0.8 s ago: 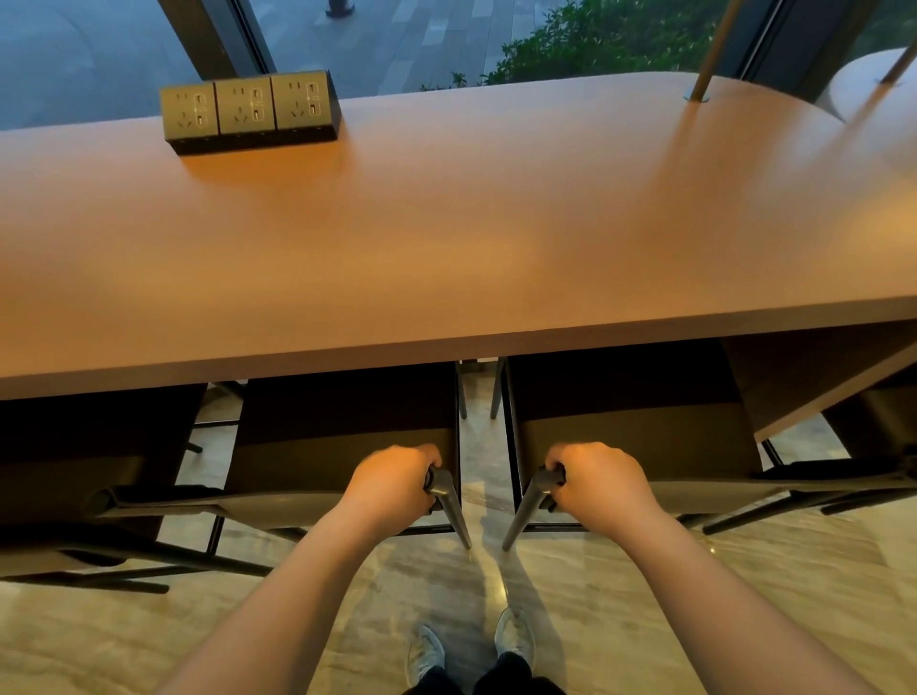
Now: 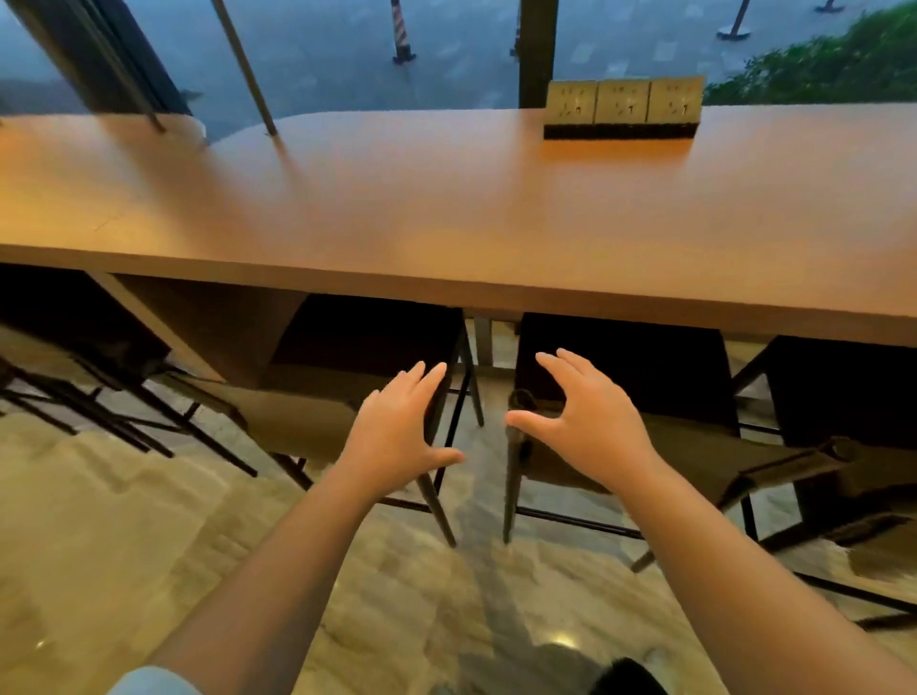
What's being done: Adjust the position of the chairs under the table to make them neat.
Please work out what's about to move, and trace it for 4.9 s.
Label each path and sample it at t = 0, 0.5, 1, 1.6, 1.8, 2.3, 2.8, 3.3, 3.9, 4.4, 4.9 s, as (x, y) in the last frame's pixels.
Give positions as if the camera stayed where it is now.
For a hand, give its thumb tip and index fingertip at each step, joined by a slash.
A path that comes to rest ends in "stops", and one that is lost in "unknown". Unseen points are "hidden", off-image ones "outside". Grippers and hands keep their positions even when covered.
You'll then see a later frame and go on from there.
dark high chair with metal legs: (358, 387) (308, 372) (315, 355) (326, 350) (335, 356) (350, 357) (345, 356) (342, 356) (348, 359) (343, 370) (324, 364)
dark high chair with metal legs: (638, 408) (576, 402) (577, 395) (583, 400) (587, 402) (599, 408) (596, 409) (598, 413) stops
left hand: (466, 451)/(440, 358) (370, 424)/(401, 384) (369, 417)/(377, 423) (386, 398)/(395, 404) (389, 412)/(402, 412) (388, 410)/(406, 398) (389, 408)/(407, 394) (390, 408)/(407, 396) (383, 409)/(393, 363) (231, 407)/(226, 392) (219, 391)/(195, 373)
right hand: (507, 412)/(538, 349) (485, 430)/(481, 398) (511, 414)/(499, 413) (510, 419)/(499, 415) (508, 421)/(497, 420) (520, 426)/(495, 420) (520, 418)/(499, 389) (514, 420)/(505, 406) (434, 408)/(444, 361) (399, 394)/(392, 385) (381, 392)/(379, 401)

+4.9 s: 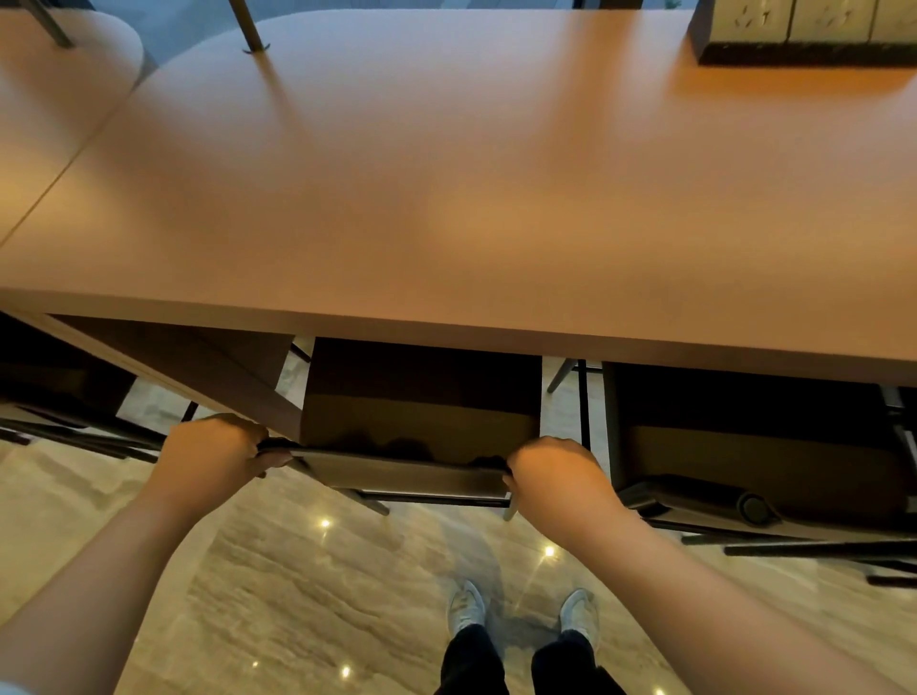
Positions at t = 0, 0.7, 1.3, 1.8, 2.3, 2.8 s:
dark high chair with metal legs: (418, 427) (431, 421) (437, 427) (450, 430) (469, 438) (469, 438)
dark high chair with metal legs: (759, 461) (760, 459) (760, 457) (766, 458) (738, 452) (759, 461)
left hand: (273, 480)/(240, 471) (545, 482)/(554, 454) (545, 475)/(538, 472) (602, 493)/(558, 434) (750, 556)/(759, 469) (740, 519)/(731, 515)
right hand: (519, 473)/(522, 490) (703, 518)/(696, 478) (687, 510)/(688, 485) (680, 517)/(692, 460) outside outside

